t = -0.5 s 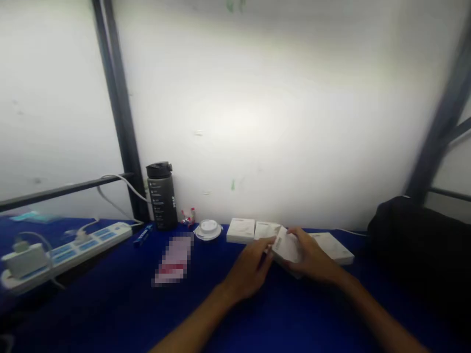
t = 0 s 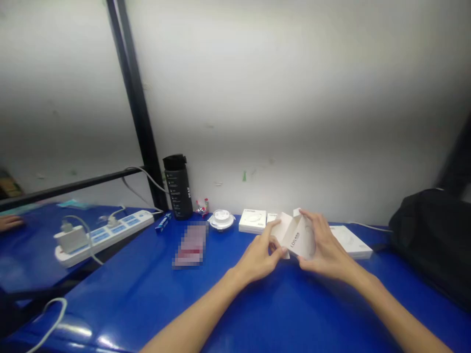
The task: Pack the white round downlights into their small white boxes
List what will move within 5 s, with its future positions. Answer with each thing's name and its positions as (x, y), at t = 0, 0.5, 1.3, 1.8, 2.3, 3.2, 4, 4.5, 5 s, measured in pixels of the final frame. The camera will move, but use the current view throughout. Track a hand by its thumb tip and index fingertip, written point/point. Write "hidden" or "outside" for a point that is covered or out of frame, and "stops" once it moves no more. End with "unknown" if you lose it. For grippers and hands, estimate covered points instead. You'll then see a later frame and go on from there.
small white cardboard box: (300, 237) (299, 251) (298, 247) (301, 247) (295, 252) (302, 250) (298, 257) (304, 241) (307, 238)
white round downlight: (222, 217) (222, 217) (222, 217) (216, 217) (223, 212) (283, 239) (288, 248) hidden hidden
left hand: (287, 250)/(282, 224) (302, 267)/(300, 245) (301, 260)/(300, 252) (243, 211)/(243, 212) (228, 218)/(220, 204) (272, 237)/(281, 245) (276, 242)/(295, 243) (276, 253)/(300, 241) (278, 259)/(302, 241)
right hand: (302, 253)/(300, 211) (294, 277)/(296, 219) (293, 266)/(292, 221) (293, 263)/(292, 217) (290, 271)/(285, 216) (289, 265)/(293, 210) (283, 268)/(289, 212) (286, 249)/(304, 204) (285, 248)/(305, 206)

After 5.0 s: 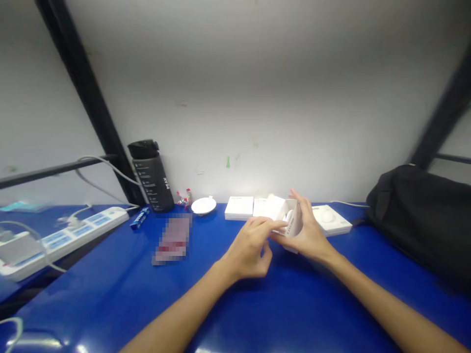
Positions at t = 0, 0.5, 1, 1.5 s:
small white cardboard box: (292, 222) (284, 223) (284, 225) (281, 229)
left hand: (264, 245)/(288, 226) (271, 229)/(267, 207) (269, 221)/(266, 210) (275, 232)/(273, 214)

